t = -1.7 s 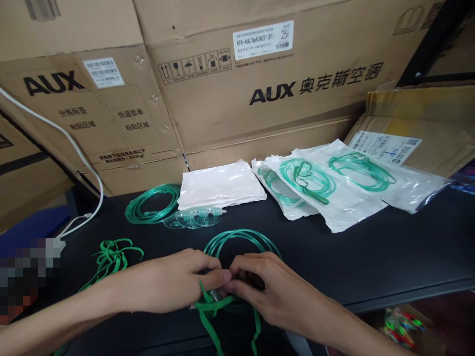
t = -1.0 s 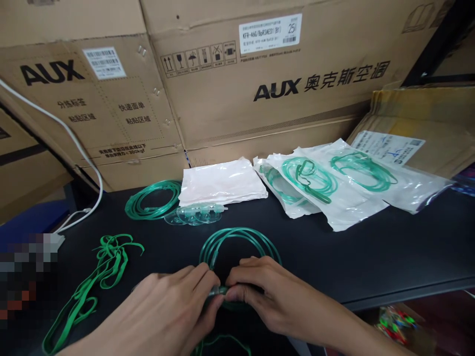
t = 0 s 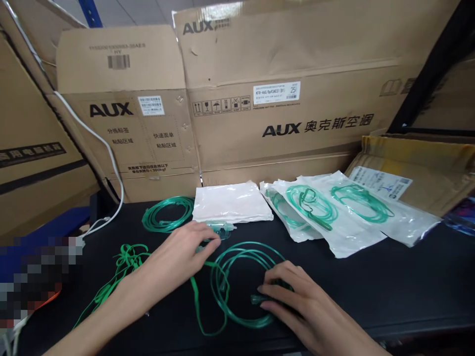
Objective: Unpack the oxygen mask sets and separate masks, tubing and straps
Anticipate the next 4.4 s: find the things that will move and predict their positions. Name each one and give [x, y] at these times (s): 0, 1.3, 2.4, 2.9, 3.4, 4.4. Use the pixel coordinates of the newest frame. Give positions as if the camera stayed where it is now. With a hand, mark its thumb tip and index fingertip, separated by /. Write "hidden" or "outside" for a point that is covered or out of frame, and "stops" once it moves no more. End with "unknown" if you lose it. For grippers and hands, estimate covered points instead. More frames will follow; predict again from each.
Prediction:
clear green oxygen mask: [202, 247] [188, 260] [180, 262] [224, 251] [234, 248] [231, 260]
green elastic strap: [202, 295] [195, 286] [186, 292] [226, 285] [225, 260] [214, 259]
coiled green tubing: [248, 284] [254, 242] [165, 213] stops
left hand: [217, 240]/[217, 248] [245, 210]/[252, 199] [170, 264]/[184, 241] [215, 242]/[229, 238] [233, 263]/[240, 271] [221, 262]/[226, 259]
right hand: [261, 297]/[250, 291] [290, 242]/[287, 223] [197, 245]/[193, 258] [223, 249]/[216, 236] [230, 238]/[232, 239] [224, 267]/[221, 261]

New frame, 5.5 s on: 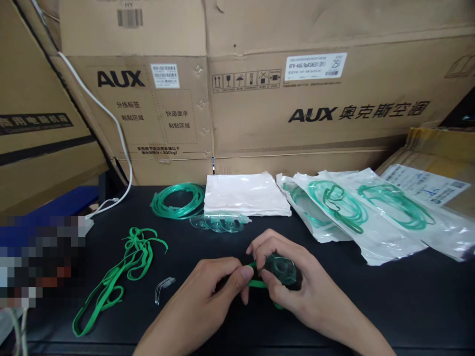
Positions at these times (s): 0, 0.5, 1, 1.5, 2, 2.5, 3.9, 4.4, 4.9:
clear green oxygen mask: [282, 270] [299, 257] [282, 284] [273, 292] [299, 284] [318, 261] [249, 276] [247, 272] [247, 262]
green elastic strap: [255, 283] [248, 266] [239, 285] [235, 297] [240, 319] [222, 298] hidden hidden hidden
left hand: [251, 268]/[242, 307] [232, 257]/[218, 294] [264, 313]/[252, 274] [249, 307]/[249, 314] [257, 279]/[236, 323] [231, 251]/[224, 287] [250, 284]/[248, 255] [245, 277]/[248, 262] [241, 269]/[248, 252]
right hand: [263, 274]/[261, 275] [278, 252]/[277, 257] [270, 299]/[263, 294] [262, 302]/[256, 298] [282, 293]/[276, 292] [300, 257]/[301, 262] unknown

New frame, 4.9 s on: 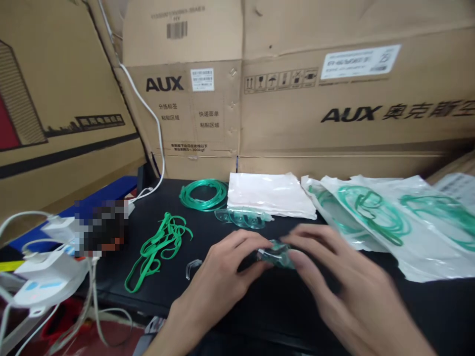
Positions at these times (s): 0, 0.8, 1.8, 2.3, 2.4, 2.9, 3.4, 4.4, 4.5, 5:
clear green oxygen mask: [276, 255] [278, 248] [275, 262] [275, 255] [274, 255] [274, 260] [272, 273] [267, 267] [265, 268] [271, 277]
metal nose clip: [263, 255] [262, 251] [265, 254] [266, 242] [265, 242] [268, 247] [263, 263] [249, 260] [246, 259] [197, 272]
left hand: [270, 262]/[278, 247] [260, 239]/[263, 256] [263, 250]/[268, 250] [266, 249]/[270, 253] [264, 247]/[269, 252] [267, 252]/[269, 255] [268, 277]/[277, 255] [253, 268]/[260, 253] [249, 267]/[256, 254] [206, 280]/[208, 269]
right hand: [289, 264]/[279, 245] [269, 249]/[271, 231] [270, 251]/[255, 240] [271, 243]/[260, 230] [269, 243]/[257, 229] [268, 245]/[255, 236] [268, 251]/[261, 264] [267, 269]/[260, 260] [269, 271]/[258, 255] [282, 282]/[271, 261]

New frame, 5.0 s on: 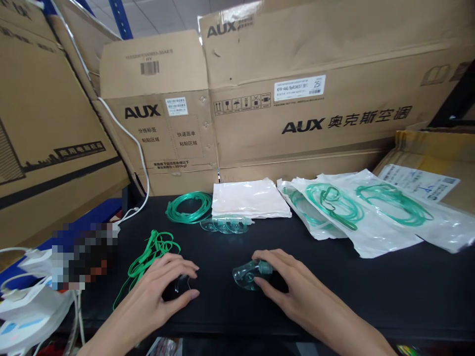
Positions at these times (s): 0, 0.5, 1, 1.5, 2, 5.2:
clear green oxygen mask: [250, 274] [252, 273] [243, 219] [241, 223] [243, 225] hidden
white and clear pouch: [353, 215] [353, 215] [353, 215] [353, 215] [353, 215] [254, 200]
clear green oxygen mask: [330, 195] [330, 195] [330, 195] [330, 195] [330, 195] [284, 255]
green elastic strap: [338, 213] [338, 213] [338, 213] [338, 213] hidden [309, 298]
coiled green tubing: [335, 204] [335, 204] [335, 204] [335, 204] [335, 204] [302, 275]
left hand: [193, 289]/[194, 278] [183, 292]/[190, 265] [233, 221]/[237, 209] [233, 222]/[238, 212] [233, 220]/[239, 211] [253, 203]/[251, 198]
right hand: [260, 277]/[249, 260] [259, 272]/[252, 258] [257, 218]/[253, 209] [252, 226]/[244, 214] [292, 198]/[283, 194] [334, 271]/[314, 273]

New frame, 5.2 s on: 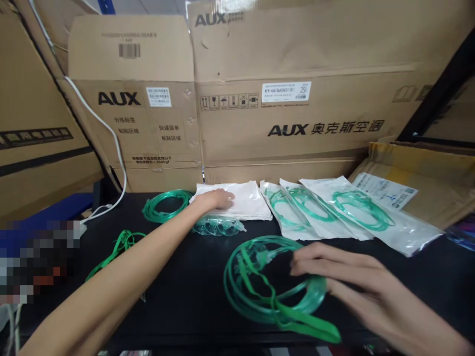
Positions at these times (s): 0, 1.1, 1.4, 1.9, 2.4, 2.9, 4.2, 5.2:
clear green oxygen mask: [256, 260] [224, 255] [224, 260] [217, 271] [227, 272] [193, 266] hidden [209, 266]
green elastic strap: [276, 305] [242, 295] [244, 299] [237, 294] [234, 289] [191, 322] [210, 294] [201, 312]
coiled green tubing: [273, 280] [233, 276] [232, 275] [231, 276] [232, 274] [234, 262] [218, 230] [150, 208]
left hand: [235, 204]/[234, 198] [209, 280]/[216, 240] [203, 234]/[216, 243] [235, 250]/[233, 276] [230, 257]/[229, 278] [189, 257]/[194, 266] [213, 257]/[214, 256] [211, 273]/[224, 243]
right hand: [302, 277]/[283, 279] [257, 254]/[242, 258] [256, 255]/[240, 250] [245, 256]/[236, 258] [249, 257]/[237, 262] [244, 251]/[237, 253] [209, 184]/[203, 176] [223, 254]/[220, 247]

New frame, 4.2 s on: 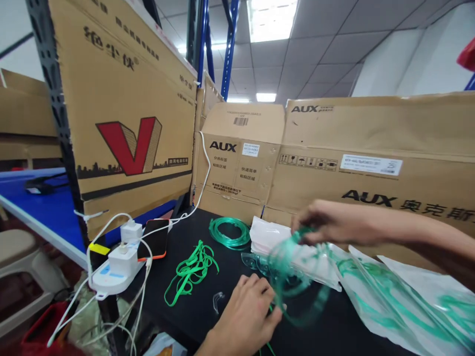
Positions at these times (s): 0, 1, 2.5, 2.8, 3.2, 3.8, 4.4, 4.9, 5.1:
clear green oxygen mask: hidden [280, 312] [306, 308] [319, 320] [329, 329] [334, 324] [328, 325] [343, 322] [358, 319]
green elastic strap: [269, 347] outside outside outside outside outside outside [284, 312] [260, 303]
coiled green tubing: [301, 279] [235, 233] stops
left hand: [281, 305]/[280, 304] [279, 322]/[298, 294] [298, 320]/[300, 329] [306, 332]/[305, 343] [312, 334]/[309, 348] [300, 323]/[307, 343] [318, 342]/[312, 336] [298, 320]/[300, 327] [293, 308]/[294, 315]
right hand: [293, 232]/[286, 223] [302, 307]/[288, 297] [301, 311]/[299, 293] [301, 319]/[303, 317] [310, 323]/[311, 335] [315, 315]/[313, 326] [312, 323]/[306, 325] [326, 314]/[322, 321] [341, 309]/[337, 317]

